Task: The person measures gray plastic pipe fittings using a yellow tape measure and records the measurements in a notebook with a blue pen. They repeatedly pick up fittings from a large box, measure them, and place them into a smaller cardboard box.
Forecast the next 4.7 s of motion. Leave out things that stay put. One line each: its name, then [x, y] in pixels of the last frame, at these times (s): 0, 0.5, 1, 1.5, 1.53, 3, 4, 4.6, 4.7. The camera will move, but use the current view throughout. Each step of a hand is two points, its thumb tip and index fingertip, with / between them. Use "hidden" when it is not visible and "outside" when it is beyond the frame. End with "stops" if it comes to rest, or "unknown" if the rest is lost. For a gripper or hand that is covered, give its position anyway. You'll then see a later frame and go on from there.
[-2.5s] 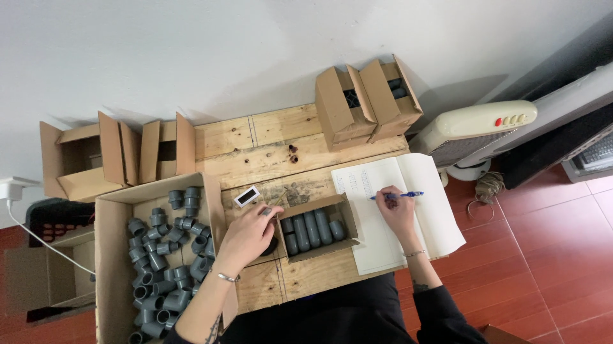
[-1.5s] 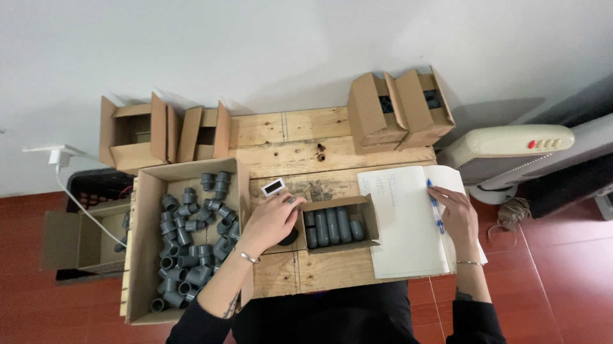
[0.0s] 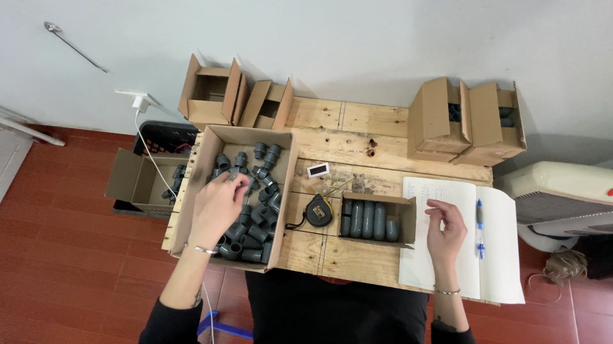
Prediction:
yellow and black tape measure: [319, 211] [319, 211] [324, 213] [349, 200] [349, 201] [354, 214] stops
gray plastic elbow fitting: [239, 182] [362, 200] [399, 185] [396, 182] [397, 182] [402, 182] stops
left hand: [244, 190]/[248, 187] [349, 188]/[351, 179] [328, 230]/[323, 203] [351, 214]/[360, 182] [351, 216]/[362, 183] [352, 233]/[366, 196] stops
right hand: [438, 211]/[428, 202] [361, 203]/[360, 185] [388, 192]/[405, 178] [392, 188]/[402, 170] [393, 188]/[402, 170] [395, 187]/[406, 170] [403, 187]/[401, 173] stops

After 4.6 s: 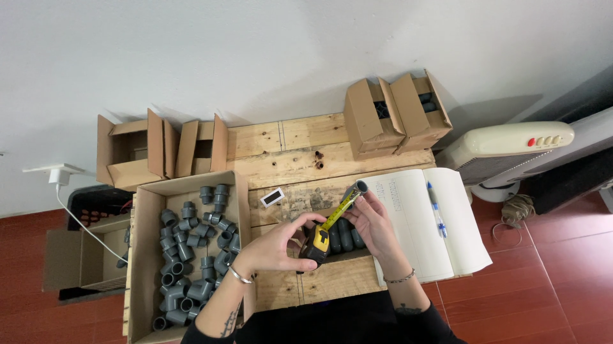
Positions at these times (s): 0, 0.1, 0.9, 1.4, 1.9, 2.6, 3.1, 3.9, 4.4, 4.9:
right hand: [358, 199]/[352, 186] [357, 199]/[352, 185] [358, 199]/[352, 185] [370, 191]/[352, 187] [370, 193]/[352, 188] [370, 193]/[351, 189] [369, 193]/[356, 189] [362, 197]/[352, 185] stops

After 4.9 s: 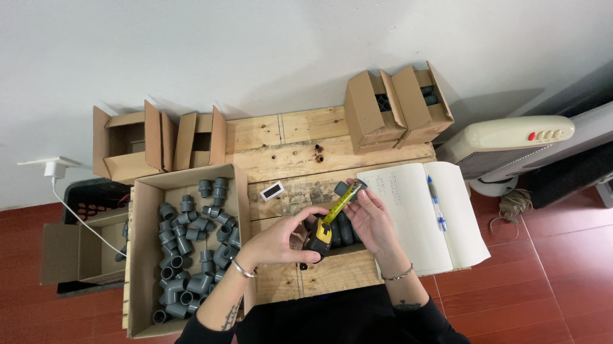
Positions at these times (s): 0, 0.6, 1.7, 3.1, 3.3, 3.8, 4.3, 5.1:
right hand: [360, 193]/[352, 180] [360, 192]/[352, 180] [349, 197]/[356, 184] [349, 197]/[356, 185] [349, 198]/[356, 185] [371, 189]/[356, 184] stops

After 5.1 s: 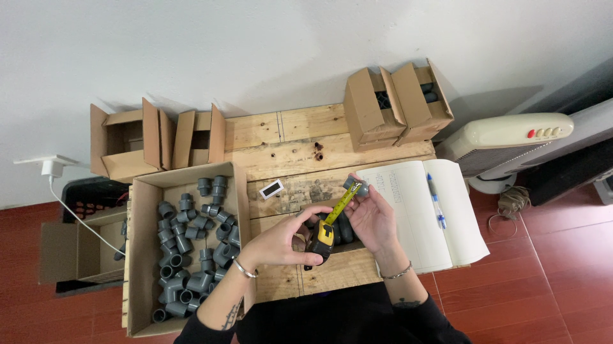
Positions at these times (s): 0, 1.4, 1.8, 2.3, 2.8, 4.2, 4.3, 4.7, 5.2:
yellow and black tape measure: [323, 240] [323, 238] [322, 238] [323, 238] [322, 239] [286, 238] [286, 238] hidden hidden
gray plastic elbow fitting: [356, 185] [350, 180] [349, 180] [349, 180] [350, 180] [357, 210] [354, 207] stops
left hand: [323, 265]/[331, 211] [323, 262]/[330, 210] [324, 262]/[330, 210] [324, 262]/[330, 210] [323, 263]/[330, 210] [299, 211]/[299, 201] [305, 214]/[307, 204] [306, 222]/[307, 211] [307, 222]/[307, 212]
right hand: [372, 188]/[352, 176] [360, 191]/[356, 176] [360, 192]/[356, 176] [360, 193]/[356, 177] [361, 192]/[355, 177] [354, 219]/[364, 223] [350, 215]/[360, 219] [355, 212]/[354, 211] [356, 217]/[356, 210]

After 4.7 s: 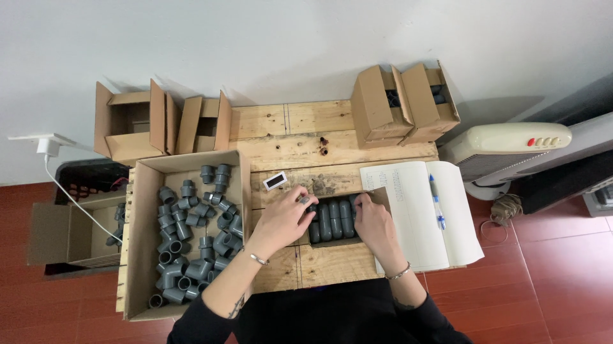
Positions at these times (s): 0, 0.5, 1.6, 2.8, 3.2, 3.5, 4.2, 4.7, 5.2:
blue pen: [437, 202] [437, 202] [437, 202] [437, 202] [432, 195] [447, 193] [427, 204] [426, 204] [440, 203]
right hand: [359, 209]/[357, 208] [360, 214]/[360, 207] [358, 212]/[360, 201] [359, 217]/[363, 200] [428, 189]/[428, 179] [444, 193]/[440, 176] [406, 201]/[406, 199] [408, 200]/[408, 201] [433, 192]/[430, 184]

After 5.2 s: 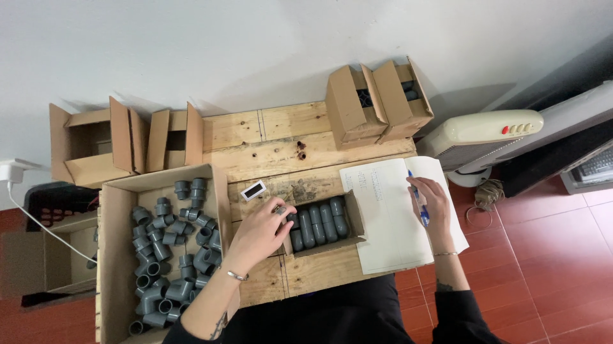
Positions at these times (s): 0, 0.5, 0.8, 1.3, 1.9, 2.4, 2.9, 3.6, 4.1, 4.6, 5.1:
small cardboard box of fittings: [322, 226] [322, 226] [325, 224] [324, 223] [324, 226] [319, 225] [319, 185] [310, 119] [310, 121] [310, 121] hidden
small empty cardboard box: [175, 139] [175, 139] [175, 139] [175, 139] [175, 139] [175, 139] [175, 139] [175, 139] [175, 139] [187, 133] [305, 114]
left hand: [291, 226]/[294, 215] [289, 224]/[290, 214] [294, 227]/[296, 219] [302, 238]/[309, 201] [305, 253]/[306, 221] [305, 237]/[306, 224] [285, 208]/[287, 192] [288, 218]/[292, 205] [289, 221]/[289, 209] [287, 223]/[283, 215] [285, 223]/[283, 214]
right hand: [411, 188]/[409, 181] [391, 200]/[384, 195] [352, 209]/[350, 206] [337, 209]/[328, 196] [345, 233]/[344, 211] [325, 258]/[313, 214] [315, 211]/[325, 174] [294, 135]/[309, 113] [254, 134]/[253, 119] [208, 142]/[217, 143] [348, 124]/[347, 111]

